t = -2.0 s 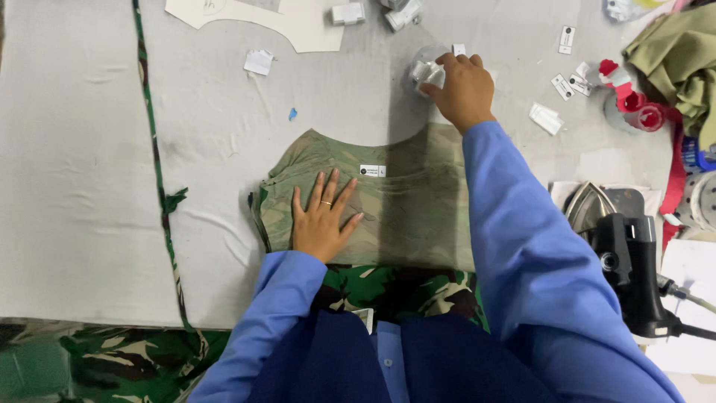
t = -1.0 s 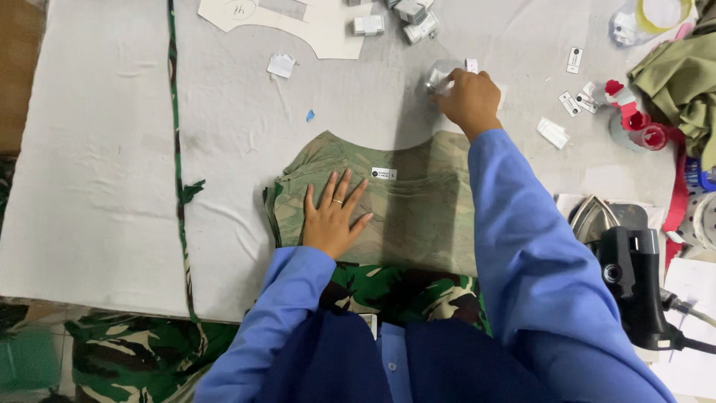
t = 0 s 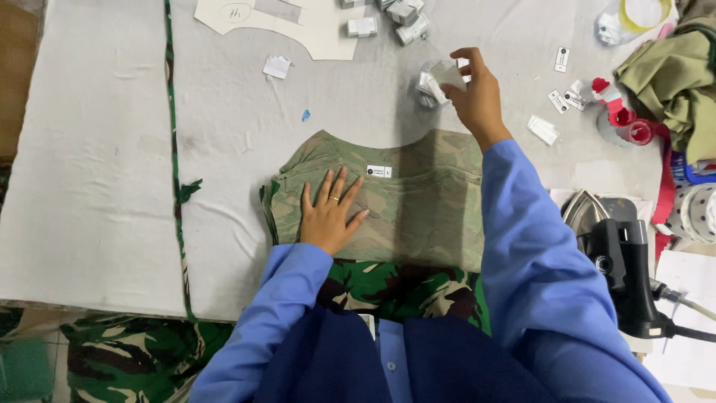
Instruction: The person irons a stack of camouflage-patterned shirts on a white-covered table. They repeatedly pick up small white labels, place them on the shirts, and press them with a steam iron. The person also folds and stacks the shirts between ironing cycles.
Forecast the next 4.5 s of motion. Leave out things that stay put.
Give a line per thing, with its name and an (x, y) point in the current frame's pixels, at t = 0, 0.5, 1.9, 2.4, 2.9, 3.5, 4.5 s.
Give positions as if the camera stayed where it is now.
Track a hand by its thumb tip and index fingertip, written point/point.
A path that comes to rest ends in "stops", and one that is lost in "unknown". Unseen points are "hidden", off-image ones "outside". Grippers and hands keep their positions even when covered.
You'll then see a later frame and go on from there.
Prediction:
black steam iron: (614, 266) (614, 266) (614, 266) (614, 266) (614, 266) (612, 261) (598, 259)
small white size label: (450, 74) (415, 164) (399, 219) stops
left hand: (367, 212)/(361, 177) (385, 221)/(386, 192) (384, 219)/(352, 182) (384, 223)/(349, 177) (385, 222)/(351, 179) (311, 180)/(297, 168) (297, 180)/(293, 173)
right hand: (445, 88)/(452, 61) (412, 168)/(413, 162) (412, 224)/(439, 213) (407, 221)/(435, 212) (407, 223)/(434, 212) (613, 222)/(630, 228) (584, 218)/(601, 213)

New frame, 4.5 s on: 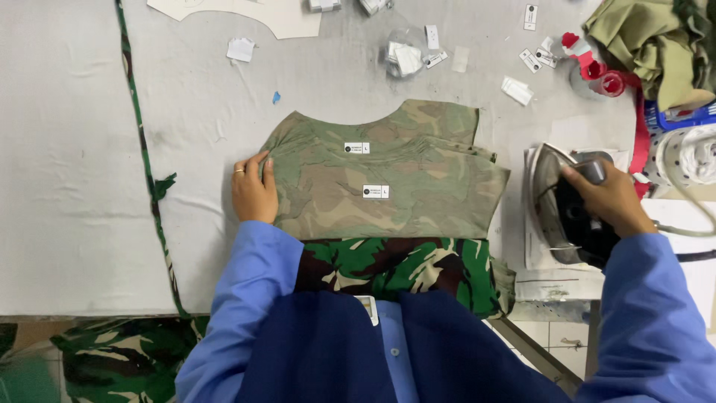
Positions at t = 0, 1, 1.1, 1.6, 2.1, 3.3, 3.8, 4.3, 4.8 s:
black steam iron: (576, 209) (590, 214) stops
camouflage shirt panel: (389, 264) (377, 265) (377, 263) (381, 262) (382, 263) (376, 200) stops
left hand: (271, 162)/(266, 155) (387, 288)/(377, 271) (380, 281)/(376, 269) (372, 288)/(377, 278) (382, 285)/(384, 281) (311, 166)/(299, 162) (316, 158)/(302, 152) (348, 186)/(343, 152) (347, 184)/(339, 149)
right hand: (560, 170)/(576, 164) (398, 277)/(404, 276) (390, 278)/(397, 276) (419, 289)/(413, 279) (426, 292)/(420, 287) (446, 170)/(460, 160) (454, 150)/(463, 151) (415, 78)/(416, 73) (409, 41)/(415, 42)

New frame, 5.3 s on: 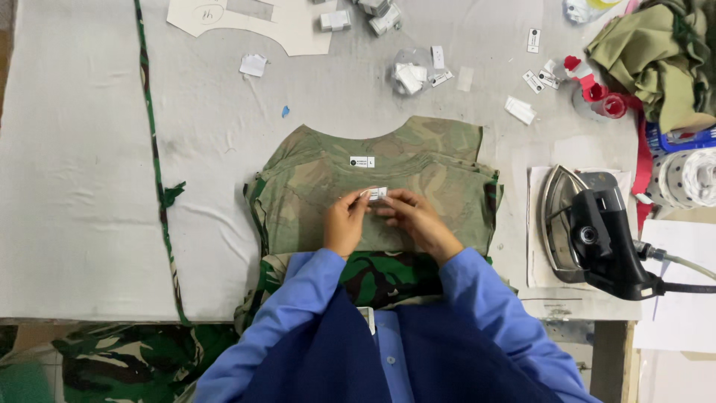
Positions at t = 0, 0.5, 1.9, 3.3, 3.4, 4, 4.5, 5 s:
black steam iron: (595, 235) (595, 235) (595, 235) (595, 235) (595, 235) (389, 207) (533, 214) (588, 231)
small white size label: (377, 194) (385, 221) (378, 204) stops
left hand: (371, 192)/(373, 188) (385, 223)/(386, 214) (367, 208)/(324, 168) (346, 199)/(322, 171) (321, 189)/(298, 163) (280, 175)/(273, 168) (325, 223)/(314, 208) (376, 294)/(371, 277)
right hand: (385, 200)/(382, 196) (391, 227)/(392, 209) (389, 208)/(419, 196) (477, 194)/(500, 200) (590, 190)/(629, 184) (356, 229)/(365, 195) (515, 189)/(533, 176) (428, 260)/(431, 239)

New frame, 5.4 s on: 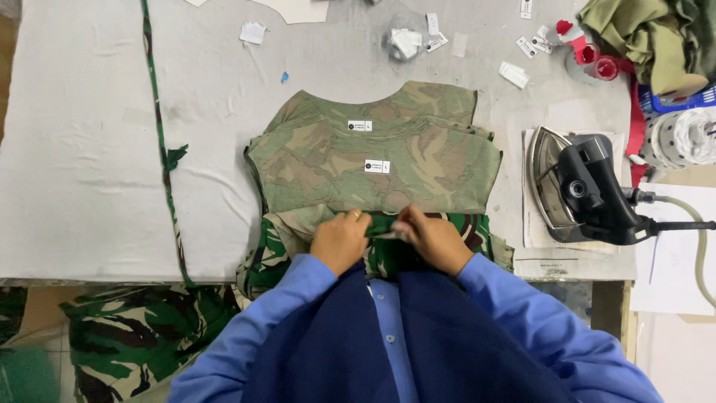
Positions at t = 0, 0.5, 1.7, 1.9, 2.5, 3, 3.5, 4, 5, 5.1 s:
small white size label: hidden hidden hidden hidden (403, 38) (437, 44) (368, 161) (391, 201) (369, 174) (378, 184)
camouflage shirt panel: (383, 238) (380, 179) stops
left hand: (366, 234)/(364, 226) (311, 147)/(299, 141) (300, 133)/(264, 110) (366, 168)/(367, 132) (360, 166)/(354, 132) (385, 177)/(383, 148) (365, 168)/(371, 164) (389, 188)/(391, 204) (367, 174)/(363, 188) (376, 183)/(367, 195)
right hand: (398, 228)/(403, 218) (452, 147)/(465, 145) (438, 126)/(467, 101) (397, 184)/(393, 148) (406, 41)/(411, 42) (430, 39)/(426, 30) (368, 181)/(371, 155) (387, 204)/(387, 181) (376, 168)/(373, 160) (382, 183)/(381, 175)

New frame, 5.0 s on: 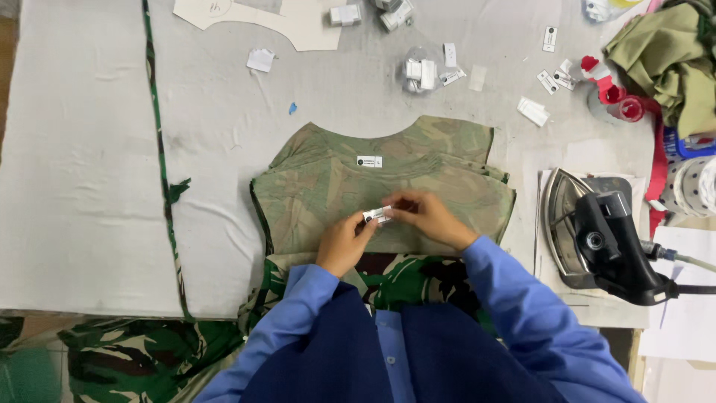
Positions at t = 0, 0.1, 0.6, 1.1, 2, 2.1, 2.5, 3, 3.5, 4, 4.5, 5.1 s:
black steam iron: (601, 238) (601, 238) (601, 238) (601, 238) (601, 238) (601, 238) (598, 231) (373, 211) (588, 236) (603, 243) stops
small white size label: (378, 215) (387, 224) (391, 206) (389, 205) (389, 206) (391, 205) (391, 205) (391, 205) (391, 205) (391, 205) hidden hidden
camouflage shirt panel: (397, 278) (397, 278) (397, 278) (397, 278) (397, 278) (397, 278) (397, 278) (397, 278) (397, 278) (383, 283) (386, 215) (383, 216)
left hand: (376, 220)/(371, 231) (385, 228)/(375, 238) (344, 189)/(319, 158) (381, 209)/(336, 169) (380, 213)/(349, 172) (376, 209)/(350, 175) (298, 174)/(286, 165) (283, 174)/(278, 171) (369, 282)/(366, 264) (350, 268)/(345, 270) (325, 171)/(315, 174) (321, 171)/(314, 167)
right hand: (386, 215)/(383, 204) (392, 227)/(390, 218) (401, 208)/(412, 195) (404, 210)/(431, 198) (404, 210)/(433, 200) (435, 211)/(460, 197) (585, 200)/(618, 196) (335, 229)/(349, 196) (580, 197)/(602, 191) (373, 320)/(380, 287) (487, 194)/(488, 184) (468, 187)/(480, 186)

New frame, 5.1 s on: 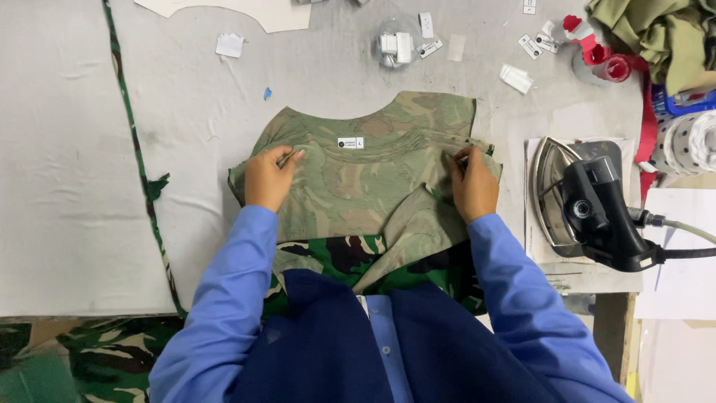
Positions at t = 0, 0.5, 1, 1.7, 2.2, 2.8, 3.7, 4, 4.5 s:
small white size label: hidden hidden hidden hidden hidden hidden hidden (412, 19) (368, 184)
camouflage shirt panel: (392, 255) (392, 255) (392, 255) (392, 255) (405, 256) (406, 262) (378, 258) stops
left hand: (299, 154)/(292, 151) (304, 152)/(298, 147) (299, 153)/(292, 148) (353, 199)/(344, 161) (420, 250)/(418, 230) (426, 274)/(420, 253) (322, 182)/(302, 149) (322, 181)/(302, 148) (361, 183)/(360, 184)
right hand: (450, 160)/(461, 158) (477, 165)/(482, 154) (481, 165)/(486, 155) (424, 176)/(437, 140) (473, 221)/(473, 218) (479, 246)/(483, 252) (411, 45)/(407, 40) (423, 24)/(414, 19) (373, 193)/(376, 174)

